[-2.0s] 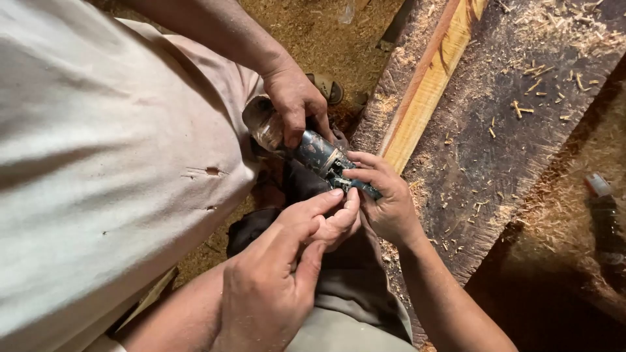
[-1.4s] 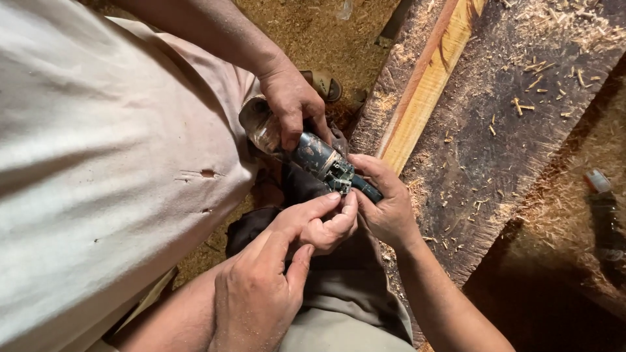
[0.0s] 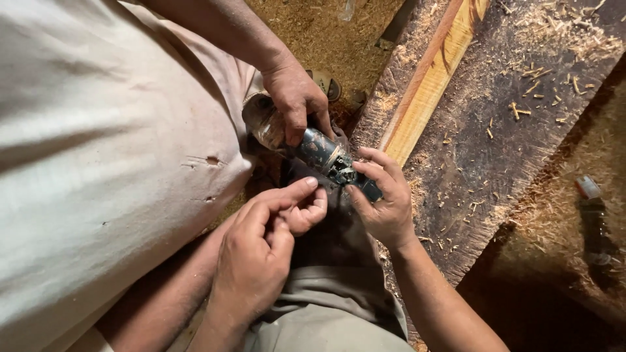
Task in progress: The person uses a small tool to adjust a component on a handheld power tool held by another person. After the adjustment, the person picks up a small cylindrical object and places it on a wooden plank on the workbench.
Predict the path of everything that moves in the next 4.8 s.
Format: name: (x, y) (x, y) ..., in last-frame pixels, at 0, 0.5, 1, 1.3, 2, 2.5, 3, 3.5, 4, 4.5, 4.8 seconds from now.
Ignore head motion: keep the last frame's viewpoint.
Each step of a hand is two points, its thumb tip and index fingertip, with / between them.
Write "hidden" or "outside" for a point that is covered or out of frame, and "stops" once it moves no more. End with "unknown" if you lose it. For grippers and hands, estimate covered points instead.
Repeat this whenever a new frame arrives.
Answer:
angle grinder: (314, 150) (313, 150) (309, 153) (310, 154) (308, 157) (307, 157) (312, 158) (308, 166) (312, 169) (316, 172) (314, 174)
left hand: (281, 224)/(303, 198) (273, 224)/(305, 193) (263, 226)/(294, 203) (267, 234)/(295, 204) (275, 231)/(295, 215) (289, 196)/(292, 181) (327, 189)/(330, 184) (319, 198)/(325, 197) (324, 207)/(321, 203) (319, 206)/(314, 204) (328, 213)/(324, 210)
right hand: (349, 183)/(355, 165) (350, 183)/(354, 168) (346, 185)/(351, 170) (347, 190)/(351, 173) (346, 190)/(347, 168) (347, 187)/(346, 166) (341, 192)/(345, 169) (338, 200)/(341, 173) (340, 201)/(339, 177) (342, 208)/(345, 183) (340, 211)/(347, 189)

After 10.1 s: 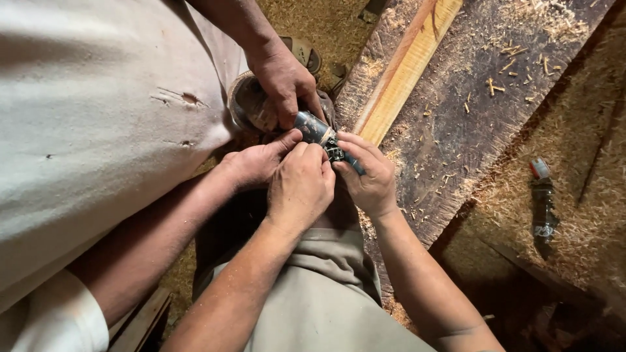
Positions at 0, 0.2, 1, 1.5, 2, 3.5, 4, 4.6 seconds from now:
left hand: (325, 166)/(322, 163) (325, 165)/(322, 162) (327, 164)/(325, 161) (339, 170)/(344, 174) (328, 166)/(326, 165) (325, 160)/(326, 161) (327, 159)/(328, 162) (326, 167)/(323, 165)

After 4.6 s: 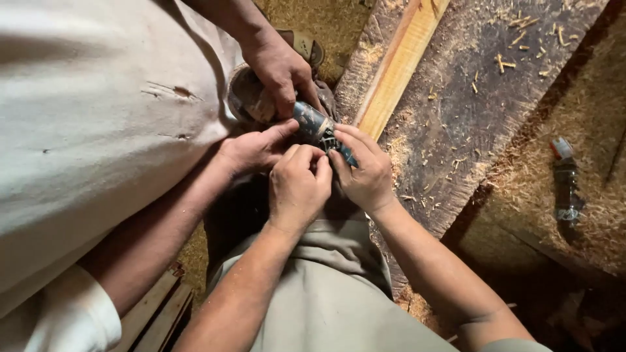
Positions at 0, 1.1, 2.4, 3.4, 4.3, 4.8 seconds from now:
small thin metal tool: hidden hidden hidden hidden (303, 164) (316, 170)
left hand: (324, 157)/(321, 156) (323, 154)/(319, 155) (325, 155)/(319, 156) (324, 157)/(319, 156) (296, 170)/(294, 170) (308, 177)/(307, 174)
right hand: (329, 149)/(332, 131) (329, 150)/(331, 134) (330, 151)/(332, 135) (330, 151)/(332, 135) (329, 160)/(334, 148) (335, 166)/(337, 170)

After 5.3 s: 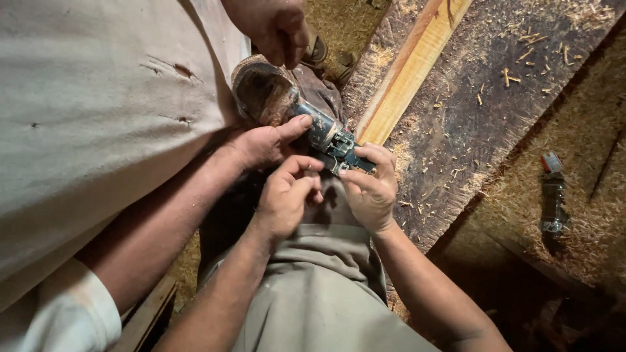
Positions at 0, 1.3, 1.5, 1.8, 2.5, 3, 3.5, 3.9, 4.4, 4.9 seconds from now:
angle grinder: (311, 120) (310, 118) (310, 118) (310, 118) (310, 117) (312, 117) (310, 117) (313, 117) (312, 116) (331, 138)
left hand: (313, 179)/(322, 167) (335, 168)/(341, 164) (335, 171)/(339, 165) (337, 171)/(332, 169) (333, 173)/(323, 179) (334, 172)/(326, 173) (337, 172)/(328, 171) (337, 172)/(330, 171) (324, 156)/(328, 152) (314, 136)/(311, 139)
right hand: (337, 171)/(341, 175) (339, 172)/(346, 156) (339, 172)/(345, 156) (339, 172)/(343, 157) (339, 173)/(342, 161) (337, 173)/(342, 160) (337, 174)/(343, 160) (338, 172)/(345, 158) stops

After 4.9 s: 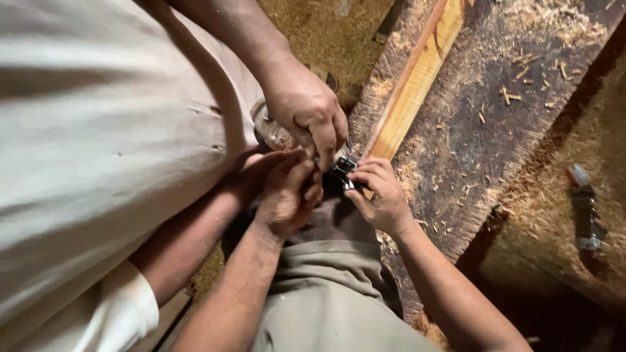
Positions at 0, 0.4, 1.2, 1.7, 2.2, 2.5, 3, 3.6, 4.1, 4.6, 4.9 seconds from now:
angle grinder: (333, 161) (322, 152) (314, 154) (312, 156) (317, 164) (313, 162) (313, 164) (314, 161) (307, 159) (296, 150) (293, 150)
left hand: (315, 160)/(313, 163) (314, 155)/(319, 155) (271, 235)/(269, 234) (263, 244)/(260, 245) (255, 246)/(255, 248) (258, 253)/(258, 249) (259, 245)/(257, 240) (261, 248)/(260, 244) (269, 241)/(269, 242) (284, 233)/(283, 228) (281, 237)/(276, 231)
right hand: (345, 190)/(349, 176) (344, 192)/(348, 175) (344, 192)/(353, 176) (345, 188)/(358, 172) (343, 193)/(355, 179) (342, 189)/(349, 174) (337, 190)/(345, 172) (339, 181)/(341, 165) (340, 157)/(334, 150) (318, 141)/(317, 135) (313, 134)/(314, 130)

